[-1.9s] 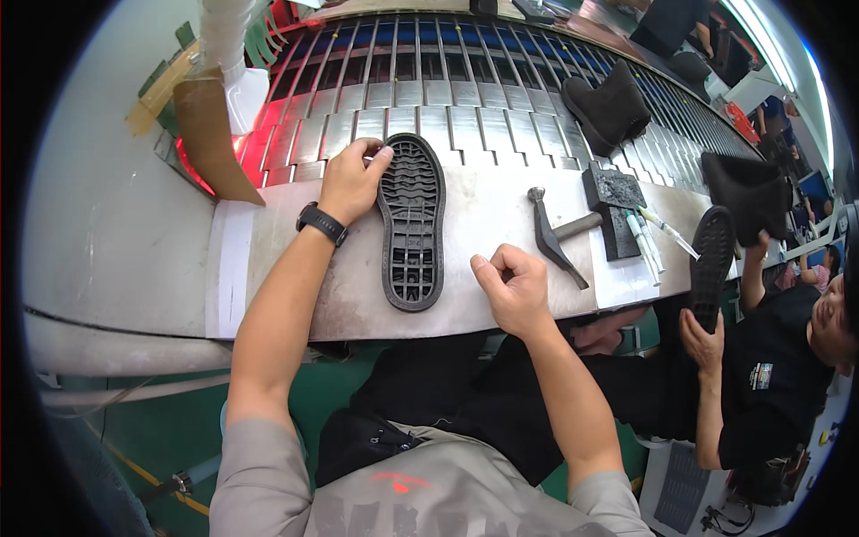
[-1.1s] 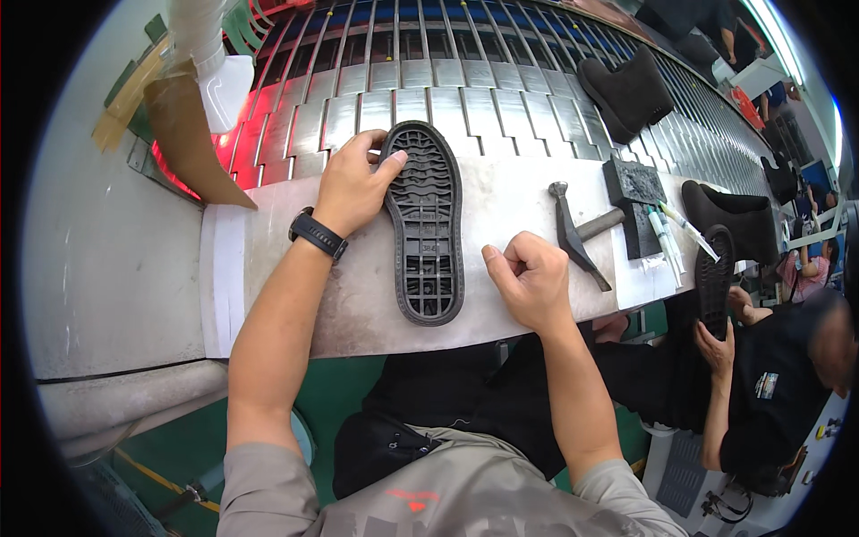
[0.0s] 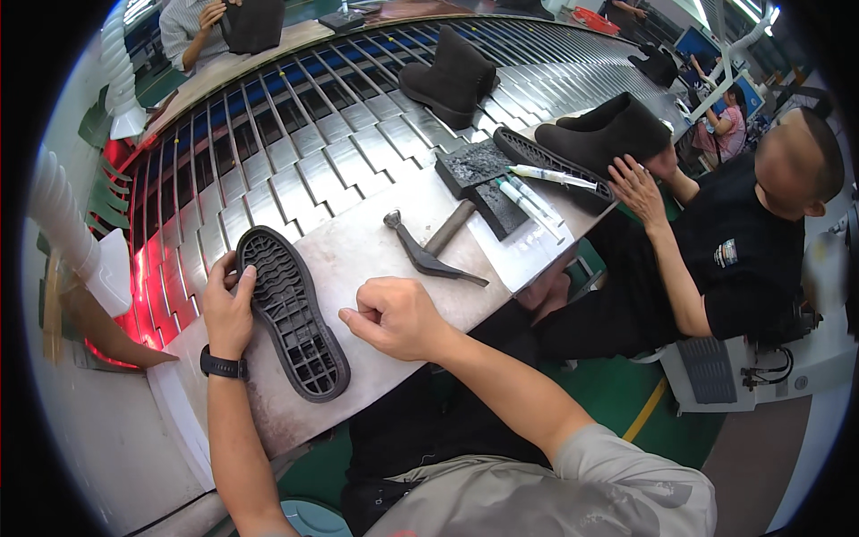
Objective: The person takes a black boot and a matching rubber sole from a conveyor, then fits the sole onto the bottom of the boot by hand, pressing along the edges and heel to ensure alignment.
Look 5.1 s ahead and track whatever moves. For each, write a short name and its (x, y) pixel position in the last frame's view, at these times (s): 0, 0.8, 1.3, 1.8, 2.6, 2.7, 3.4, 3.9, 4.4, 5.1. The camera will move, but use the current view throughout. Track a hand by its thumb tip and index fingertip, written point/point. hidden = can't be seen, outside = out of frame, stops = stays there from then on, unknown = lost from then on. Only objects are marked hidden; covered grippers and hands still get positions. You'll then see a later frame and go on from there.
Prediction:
right hand: (345, 309)/(378, 314) (348, 311)/(381, 316) (349, 310)/(382, 315) (351, 312)/(383, 315) (355, 310)/(387, 314) (350, 308)/(384, 312) outside (365, 519)/(388, 496) (366, 510)/(372, 486) (362, 321)/(388, 321)

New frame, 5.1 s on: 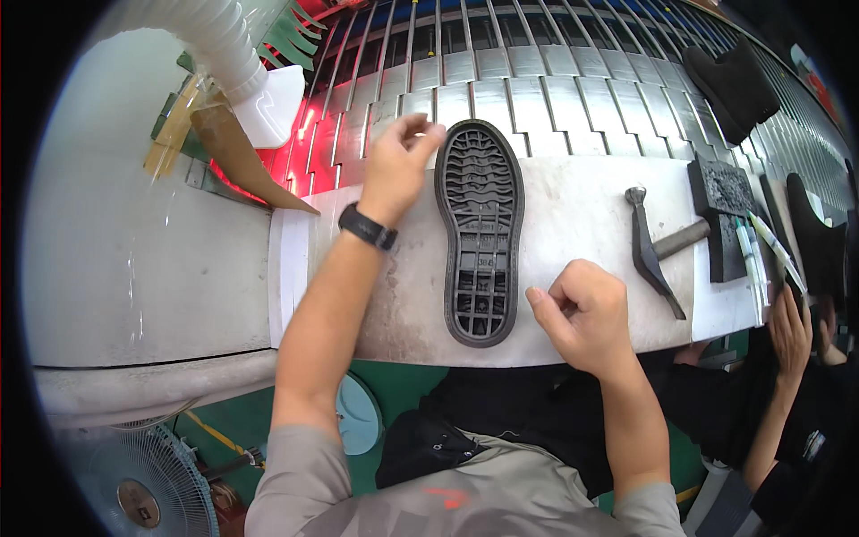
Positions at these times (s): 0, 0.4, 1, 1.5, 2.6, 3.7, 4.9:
black suede zip boot: hidden hidden (280, 82) (301, 58) (256, 188) (627, 408) (619, 427)
left hand: (442, 121)/(424, 110) (393, 29)/(366, 42) (291, 54)/(274, 55) (306, 68)/(287, 54) (127, 404)/(111, 294) (567, 426)/(567, 385) (599, 458)/(631, 366)
right hand: (534, 288)/(562, 304) (530, 316)/(559, 321) (541, 338)/(562, 321) (523, 321)/(548, 313) (515, 444)/(523, 423) (599, 418)/(620, 376) (639, 374)/(609, 358)

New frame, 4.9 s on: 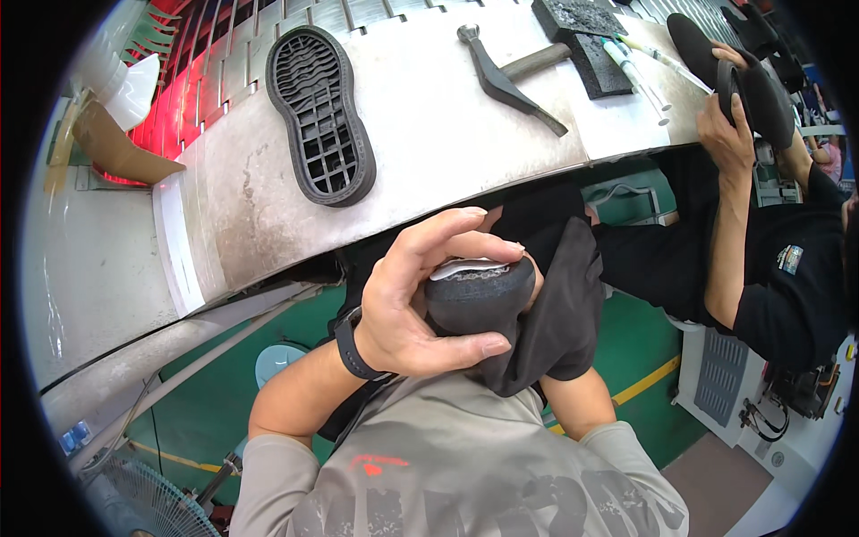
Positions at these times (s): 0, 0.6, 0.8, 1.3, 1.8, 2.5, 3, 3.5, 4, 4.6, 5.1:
black rubber sole: (319, 115) (330, 111) (323, 180) (339, 266) (330, 251) (333, 247) (340, 262) (339, 266) (346, 243) (349, 255) hidden
black suede zip boot: (530, 302) (509, 279) (512, 279) (511, 274) (504, 275) (446, 349) (447, 358) (443, 358) (447, 352) stops
left hand: (501, 343)/(481, 200) (289, 30)/(289, 22) (246, 71)/(268, 64) (207, 208)/(301, 193) (182, 220)/(294, 147) (202, 224)/(378, 158) (211, 248)/(395, 189) (213, 251)/(393, 193) (219, 212)/(385, 159) (225, 231)/(397, 180) unknown
right hand: (546, 241)/(503, 230) (506, 223)/(467, 223) (518, 222)/(477, 228) (498, 231)/(472, 238) (492, 241)/(465, 239) (474, 326)/(438, 306) (457, 325)/(424, 304) (459, 324)/(425, 298) (451, 326)/(420, 300) (455, 326)/(426, 295) (465, 325)/(436, 291)

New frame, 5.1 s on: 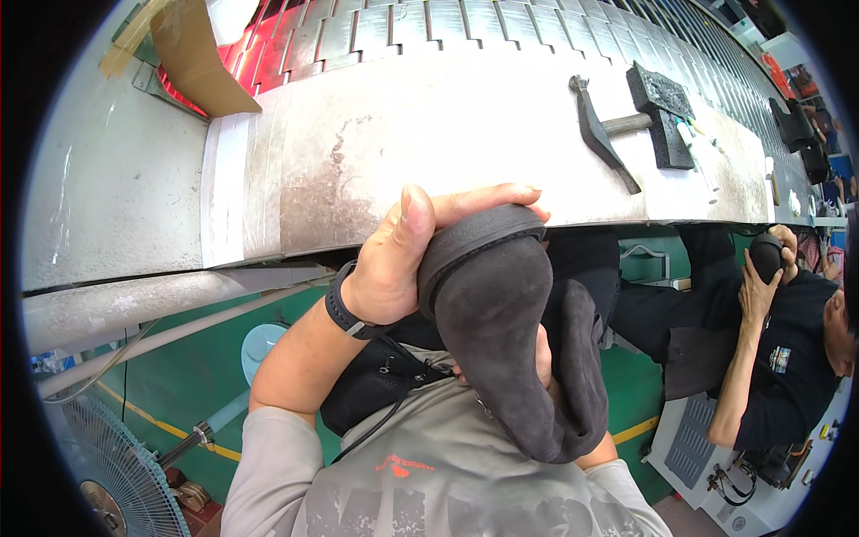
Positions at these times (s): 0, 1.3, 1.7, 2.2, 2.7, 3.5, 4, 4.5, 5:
black rubber sole: hidden (449, 255) (426, 282) (471, 237) (503, 260) (530, 275) (553, 241) (591, 179) (596, 67)
black suede zip boot: (510, 356) (511, 340) (502, 346) (547, 323) (565, 322) (576, 333) (581, 335) (558, 325) (527, 104)
right hand: (537, 337)/(508, 303) (508, 348)/(481, 312) (491, 295)/(470, 270) (523, 323)/(499, 288) (526, 349)/(501, 309) (541, 284)/(520, 254) (543, 283)/(523, 253) (541, 326)/(522, 273) (494, 173)/(555, 129)

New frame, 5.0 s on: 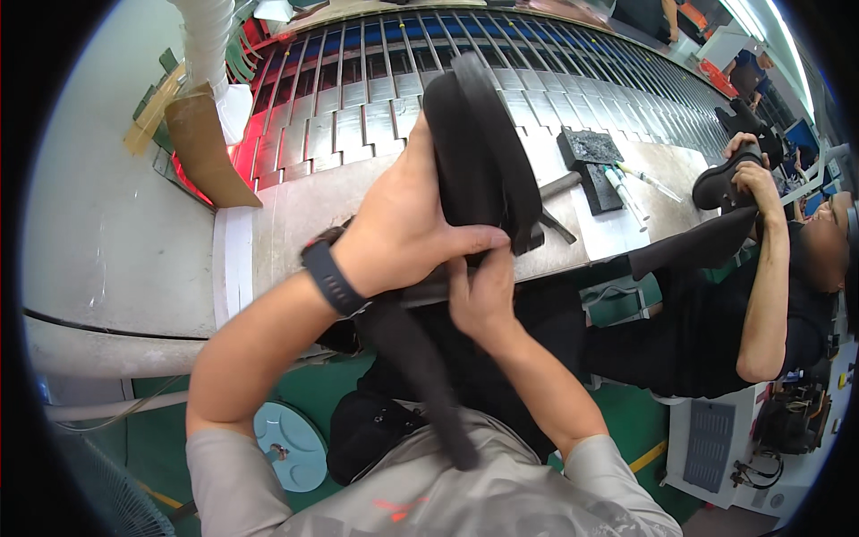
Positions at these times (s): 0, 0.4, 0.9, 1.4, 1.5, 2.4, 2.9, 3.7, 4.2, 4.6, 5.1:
black rubber sole: (510, 154) (554, 148) (544, 148) (529, 150) (525, 147) (478, 147) (474, 144) (463, 135) (463, 132) (456, 143) (452, 127)
black suede zip boot: (463, 195) (499, 188) (486, 177) (480, 171) (478, 170) (434, 209) (434, 206) (429, 208) (432, 169) (431, 169) (421, 162)
left hand: (495, 233)/(462, 105) (509, 237)/(460, 114) (499, 224)/(441, 110) (498, 224)/(434, 110) (497, 221)/(433, 109) (459, 188)/(432, 102) (457, 187)/(429, 96) (452, 184)/(412, 103) (448, 194)/(397, 106) (442, 195)/(391, 111) (444, 200)/(384, 113)
right hand: (448, 250)/(493, 206) (567, 177)/(593, 131) (517, 100)/(503, 71) (500, 116)/(500, 76) (500, 118)/(506, 78) (465, 161)/(477, 130) (460, 158)/(465, 123) (453, 151)/(475, 130) (442, 86)/(469, 123) (421, 96)/(472, 119) (421, 66)/(447, 106)

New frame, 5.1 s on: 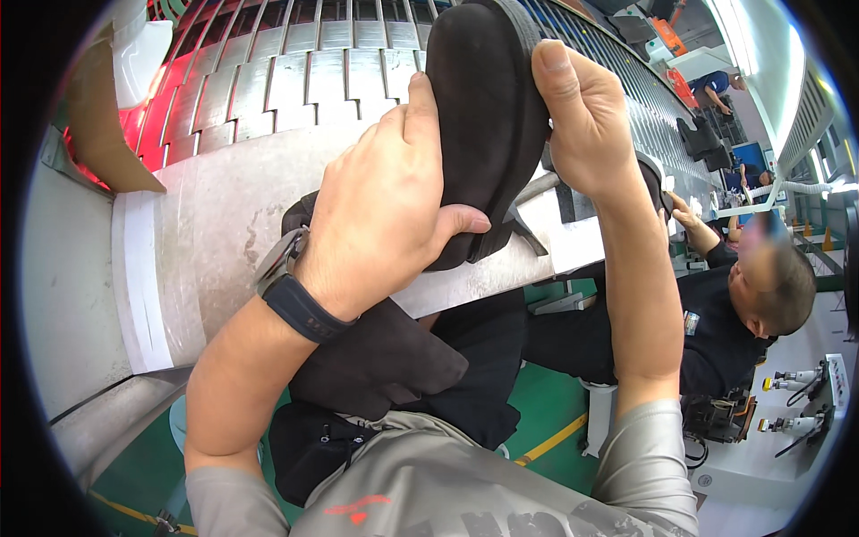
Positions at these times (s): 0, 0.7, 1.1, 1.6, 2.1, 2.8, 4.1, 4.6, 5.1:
black rubber sole: (532, 134) (562, 149) (571, 159) (626, 183) (513, 239) (527, 192) (528, 209) (521, 197) (560, 197)
black suede zip boot: (472, 168) (494, 176) (503, 182) (478, 275) (405, 288) (441, 241) (448, 233) (439, 226) (488, 236)
left hand: (474, 213)/(420, 76) (472, 231)/(435, 87) (478, 241)/(446, 94) (452, 248)/(421, 131) (390, 294)/(328, 92) (457, 176)/(410, 48) (471, 185)/(443, 47) (470, 182)/(445, 57) (492, 204)/(469, 60)
right hand: (547, 46)/(527, 101) (545, 9)/(488, 88) (578, 12)/(521, 65) (530, 258)/(613, 99) (507, 346)/(518, 257) (522, 224)/(503, 207) (624, 90)/(596, 62) (593, 72)/(549, 47) (612, 71)/(568, 58)

